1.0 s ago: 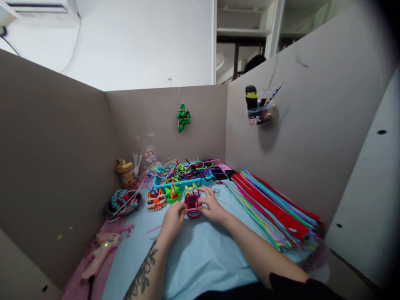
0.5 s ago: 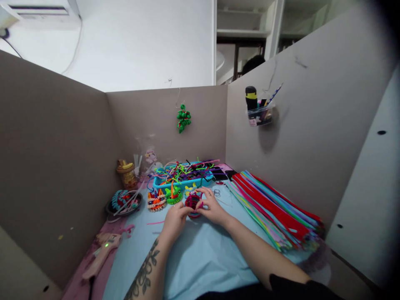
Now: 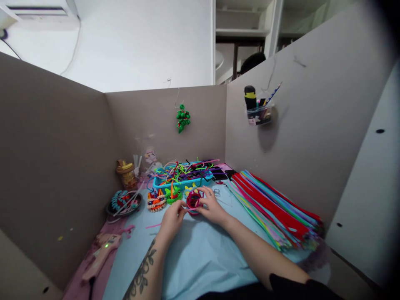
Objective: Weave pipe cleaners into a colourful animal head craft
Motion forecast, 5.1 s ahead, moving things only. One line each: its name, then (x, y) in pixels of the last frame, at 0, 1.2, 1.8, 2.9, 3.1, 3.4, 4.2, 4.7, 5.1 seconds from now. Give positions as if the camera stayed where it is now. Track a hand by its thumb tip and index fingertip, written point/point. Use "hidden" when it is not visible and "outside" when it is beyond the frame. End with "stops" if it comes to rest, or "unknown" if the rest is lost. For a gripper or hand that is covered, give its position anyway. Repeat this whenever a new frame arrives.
pink pipe cleaner: (157, 225) (159, 235) (160, 235) (181, 203) (184, 207) (183, 191) (191, 187) (190, 192) (197, 197)
left hand: (185, 209)/(187, 207) (188, 208)/(190, 212) (189, 210)/(192, 209) (183, 202)/(183, 203) (188, 207)/(189, 206) (185, 205)/(187, 197) (191, 210)/(194, 211) (192, 211)/(194, 213) (193, 213)/(196, 213)
right hand: (196, 208)/(197, 208) (198, 206)/(196, 205) (194, 208)/(194, 210) (192, 212)/(192, 213) (190, 216)/(189, 217) (193, 209)/(193, 211) (196, 208)/(192, 210) (197, 208)/(193, 211) (196, 205)/(193, 207)

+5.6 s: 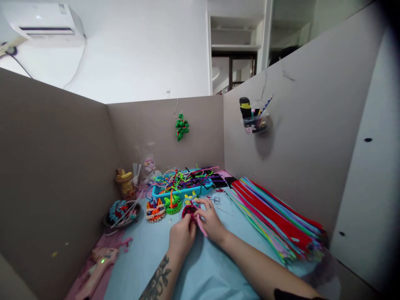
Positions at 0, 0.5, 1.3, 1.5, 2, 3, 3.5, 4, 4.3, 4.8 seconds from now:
pink pipe cleaner: (201, 226) (202, 239) (197, 227) (187, 225) (165, 236) (191, 220) (164, 238) (189, 224) stops
left hand: (193, 222)/(194, 222) (190, 218)/(191, 223) (188, 218)/(190, 222) (188, 218)/(190, 221) (192, 214)/(189, 221) (190, 221)/(193, 224) (189, 221)/(191, 223) stops

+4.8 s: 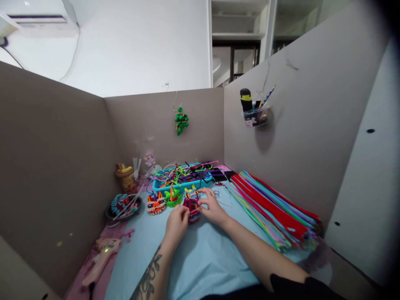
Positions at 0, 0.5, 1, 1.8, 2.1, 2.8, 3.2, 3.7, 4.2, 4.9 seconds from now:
pink pipe cleaner: (190, 213) (189, 212) (189, 212) (188, 211) (186, 209) (178, 201) (185, 204) (187, 198) (190, 202) (193, 199)
left hand: (187, 211)/(190, 214) (188, 211)/(190, 212) (185, 212)/(189, 213) (184, 212)/(187, 213) (183, 210)/(186, 211) (185, 205)/(185, 207) (185, 207)/(187, 208) (189, 213)/(192, 209) (192, 214)/(193, 213) (194, 217)/(199, 215)
right hand: (198, 207)/(198, 209) (193, 210)/(192, 211) (194, 211)/(193, 212) (195, 211)/(193, 213) (196, 213)/(192, 215) (194, 213)/(191, 215) (191, 220)/(188, 224) (194, 209)/(193, 212) (199, 211)/(192, 215) (195, 207)/(194, 210)

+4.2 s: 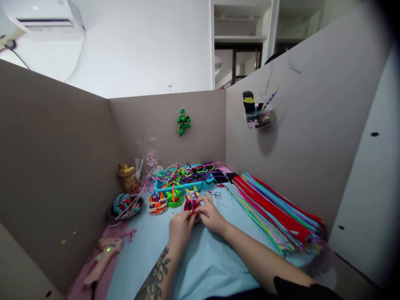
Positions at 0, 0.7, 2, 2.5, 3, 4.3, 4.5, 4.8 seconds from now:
magenta woven pipe cleaner craft: (193, 209) (191, 207) (194, 213) (195, 214) (196, 214) (194, 218) (194, 217) (194, 215)
pink pipe cleaner: (191, 203) (195, 200) (195, 212) (199, 212) (196, 209) (191, 216) (190, 209) (187, 209)
left hand: (193, 215)/(194, 214) (196, 218)/(200, 216) (190, 212)/(192, 215) (191, 212)/(193, 215) (193, 213)/(195, 217) (189, 210)/(190, 216) (189, 208)/(190, 214) (192, 212)/(190, 205)

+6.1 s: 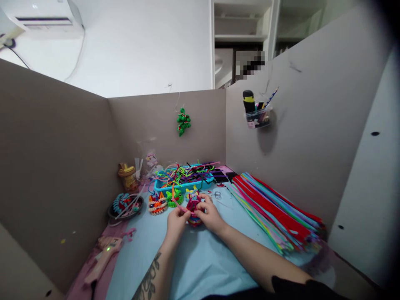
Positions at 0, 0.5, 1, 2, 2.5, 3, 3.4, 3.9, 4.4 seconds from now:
pink pipe cleaner: (179, 206) (179, 206) (181, 210) (186, 219) (192, 225) (194, 225) (189, 220) (188, 215) (184, 216)

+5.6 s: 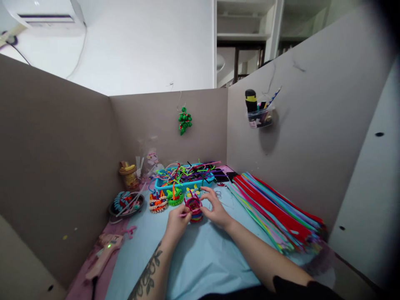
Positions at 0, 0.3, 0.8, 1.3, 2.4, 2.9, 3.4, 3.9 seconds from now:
pink pipe cleaner: (188, 212) (187, 213) (186, 211) (183, 211) (189, 206) (186, 202) (188, 204) (196, 211)
left hand: (189, 213)/(189, 217) (191, 213)/(191, 216) (190, 212)/(190, 214) (189, 212)/(188, 213) (192, 210)/(190, 211) (190, 207)/(186, 208) (190, 209)/(187, 207) (197, 215)/(198, 209)
right hand: (201, 208)/(197, 203) (197, 211)/(195, 212) (196, 210)/(194, 210) (196, 211)/(194, 213) (197, 207)/(194, 207) (197, 211)/(194, 214) (196, 214)/(193, 216) (198, 211)/(195, 211)

